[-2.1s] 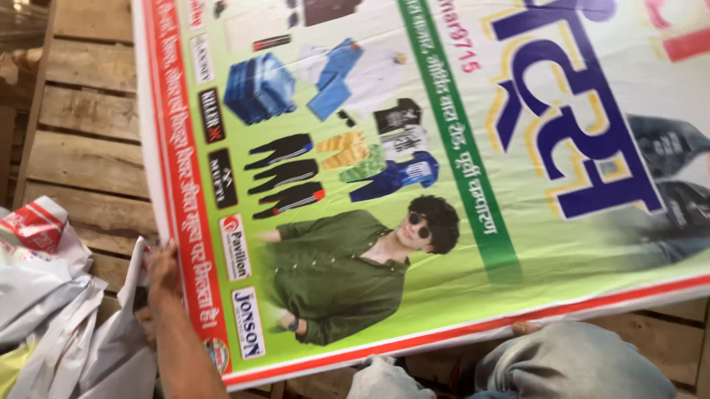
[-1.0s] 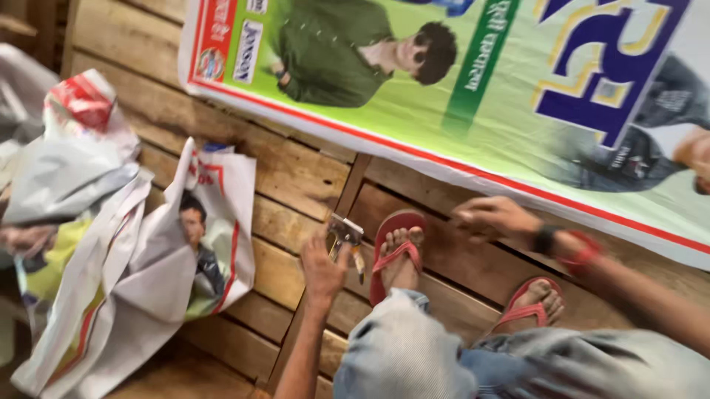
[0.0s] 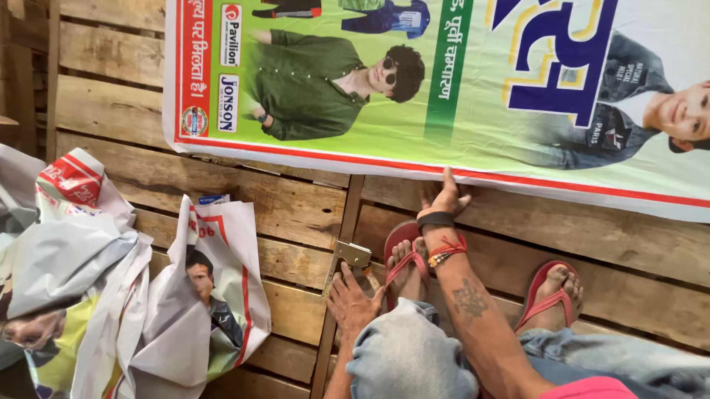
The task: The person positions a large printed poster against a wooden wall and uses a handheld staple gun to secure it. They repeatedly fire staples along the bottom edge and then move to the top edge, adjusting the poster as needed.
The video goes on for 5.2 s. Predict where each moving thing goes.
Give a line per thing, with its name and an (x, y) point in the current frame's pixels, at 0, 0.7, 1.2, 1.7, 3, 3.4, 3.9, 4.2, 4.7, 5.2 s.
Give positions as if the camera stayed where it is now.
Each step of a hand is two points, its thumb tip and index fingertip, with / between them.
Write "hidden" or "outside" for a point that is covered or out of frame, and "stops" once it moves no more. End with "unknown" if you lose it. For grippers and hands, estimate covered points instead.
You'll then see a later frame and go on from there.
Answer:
large green printed poster: (455, 78) (436, 75) (443, 76) (453, 83) (461, 113) (474, 105) (476, 114) (490, 110) (502, 100) (496, 121)
metal staple gun with yellow handle: (352, 263) (352, 263) (352, 263) (352, 263) (352, 266) (343, 266) (408, 203) (425, 192) (424, 196) (378, 224)
left hand: (384, 289)/(341, 262) (383, 276)/(342, 249) (388, 277)/(346, 250) (390, 284)/(348, 257) (388, 279)/(351, 258) (361, 280)/(347, 272) (431, 225)/(427, 211) (443, 211)/(438, 203) (451, 202)/(439, 202) (406, 240)/(401, 236)
right hand: (449, 163)/(472, 187) (449, 162)/(457, 172) (416, 154)/(410, 160) (425, 165)/(428, 173) (453, 172)/(470, 202) (457, 172)/(470, 195) (462, 168)/(475, 193) (468, 166)/(473, 189) (471, 161)/(471, 187) (467, 170)/(473, 183)

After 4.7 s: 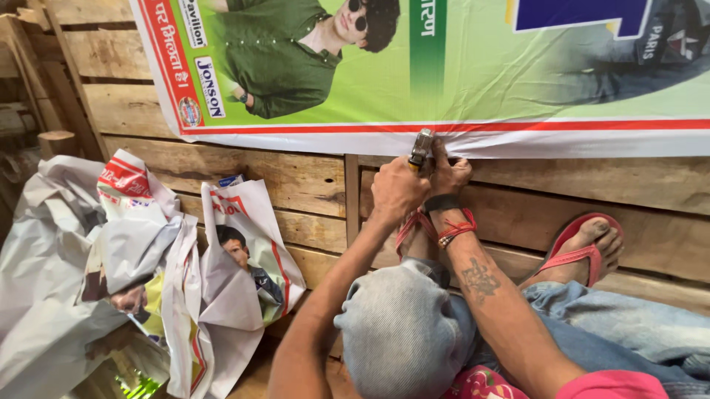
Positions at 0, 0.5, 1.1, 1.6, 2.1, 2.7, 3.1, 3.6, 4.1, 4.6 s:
large green printed poster: (428, 64) (425, 81) (384, 92) (388, 67) (392, 69) (348, 92) (342, 92) (337, 93) (325, 102) (323, 96)
metal staple gun with yellow handle: (420, 151) (375, 189) (358, 157) (365, 157) (359, 175) (314, 161) (323, 157) (327, 158) (294, 194) (288, 160)
left hand: (424, 173)/(413, 172) (381, 216)/(377, 212) (350, 195)/(345, 184) (353, 180)/(351, 172) (352, 203)/(348, 197) (297, 195)/(296, 187) (302, 187)/(303, 184) (309, 173)/(308, 175) (282, 220)/(282, 216) (268, 188)/(265, 186)
right hand: (437, 124)/(443, 154) (433, 136)/(444, 149) (353, 139)/(379, 163) (355, 130)/(372, 155) (357, 139)/(373, 161) (305, 146)/(319, 163) (303, 145)/(318, 167) (300, 143)/(313, 162) (269, 155)/(280, 150) (261, 147)/(280, 147)

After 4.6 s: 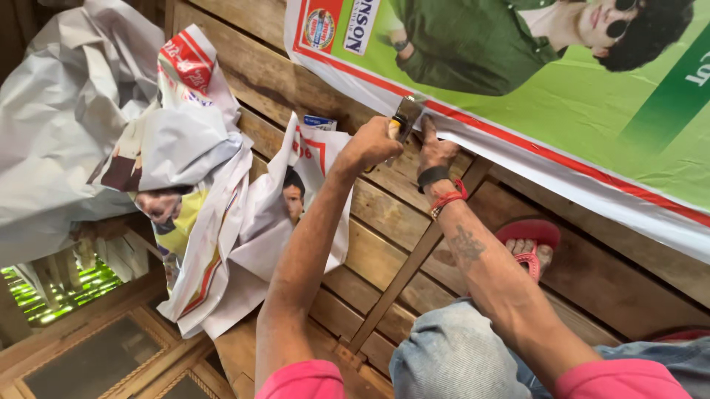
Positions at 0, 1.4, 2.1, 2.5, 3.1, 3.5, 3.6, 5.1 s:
large green printed poster: (538, 80) (525, 79) (539, 83) (632, 110) (595, 85) (659, 63) (658, 69) (535, 123)
metal staple gun with yellow handle: (404, 120) (404, 120) (403, 135) (436, 206) (431, 219) (418, 229) (415, 230) (407, 226)
left hand: (398, 148)/(392, 144) (398, 150)/(393, 142) (410, 163)/(400, 163) (439, 232)/(443, 229) (433, 229)/(438, 220) (403, 234)/(406, 224) (385, 216)/(380, 212) (407, 241)/(385, 230)
right hand: (424, 102)/(435, 109) (424, 107)/(427, 114) (441, 119)/(444, 120) (659, 194)/(647, 201) (660, 194)/(658, 204) (685, 212)/(679, 246) (692, 215)/(684, 243) (423, 160)/(419, 154)

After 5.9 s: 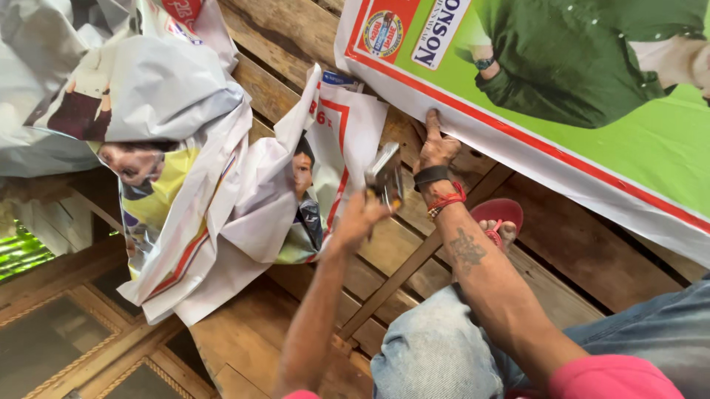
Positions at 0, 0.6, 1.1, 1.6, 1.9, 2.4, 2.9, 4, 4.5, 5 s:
large green printed poster: (555, 89) (557, 89) (541, 87) (532, 88) (519, 80) (505, 71) (501, 68) (517, 76) (624, 104) (672, 75)
metal staple gun with yellow handle: (385, 177) (440, 106) (435, 114) (354, 153) (332, 95) (321, 73) (340, 51) (357, 101) (423, 215) (591, 315)
left hand: (392, 208)/(391, 195) (411, 143)/(405, 134) (424, 140)/(415, 134) (358, 175)/(356, 162) (347, 135)/(345, 121) (343, 127)/(340, 105) (353, 117)/(353, 104) (369, 136)/(362, 133) (412, 222)/(387, 207) (549, 148)/(537, 149)
right hand: (432, 95)/(436, 105) (441, 93)/(434, 104) (437, 90)/(434, 107) (396, 81)/(406, 82) (388, 76)/(401, 83) (375, 68)/(379, 82) (372, 75)/(375, 99) (370, 66)/(371, 81) (516, 183)/(506, 195) outside

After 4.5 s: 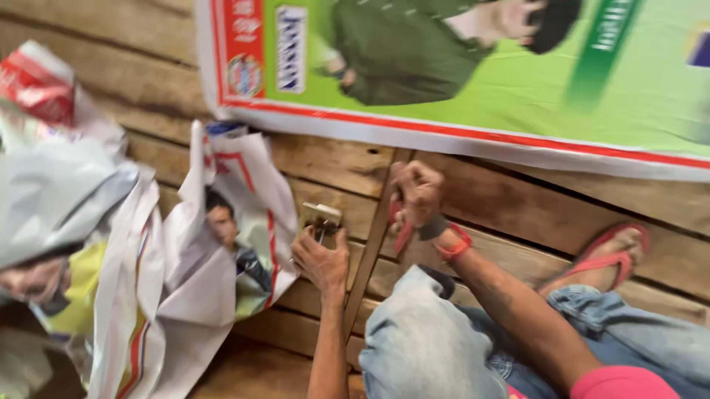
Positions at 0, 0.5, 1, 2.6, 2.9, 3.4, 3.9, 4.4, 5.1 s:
large green printed poster: (466, 67) (493, 31) outside (451, 44) (451, 44) (476, 61) (488, 84) (485, 73) (451, 70)
metal staple gun with yellow handle: (322, 224) (434, 264) (434, 264) (434, 264) (434, 264) (470, 300) (564, 317) (669, 300) (706, 251)
left hand: (341, 230)/(312, 225) (423, 124)/(418, 127) (352, 59)/(358, 65) (371, 90)/(353, 78) (353, 232)/(320, 215) (362, 248)/(332, 237) (361, 240)/(367, 241) (415, 237)/(406, 214) (421, 211)/(414, 200)
right hand: (412, 162)/(410, 176) outside (698, 121)/(695, 135) unknown

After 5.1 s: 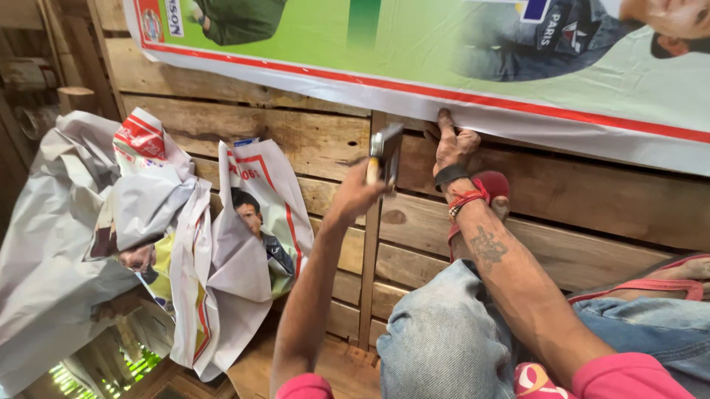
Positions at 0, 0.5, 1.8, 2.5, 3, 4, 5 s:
large green printed poster: (433, 53) (427, 58) (442, 40) (440, 31) (444, 33) (443, 44) (447, 13)
metal staple gun with yellow handle: (384, 156) (427, 108) (529, 129) (537, 118) (552, 191) (663, 131) outside
left hand: (388, 188)/(385, 179) (415, 149)/(410, 139) (463, 160)/(463, 149) (473, 154)/(465, 145) (473, 191)/(471, 178) (529, 172)/(512, 167) (590, 191)/(575, 181)
right hand: (443, 95)/(442, 105) (443, 98)/(438, 114) (524, 99)/(531, 129) (516, 105)/(526, 150) (545, 101)/(553, 131) (573, 117)/(564, 145) (679, 123)/(654, 144)

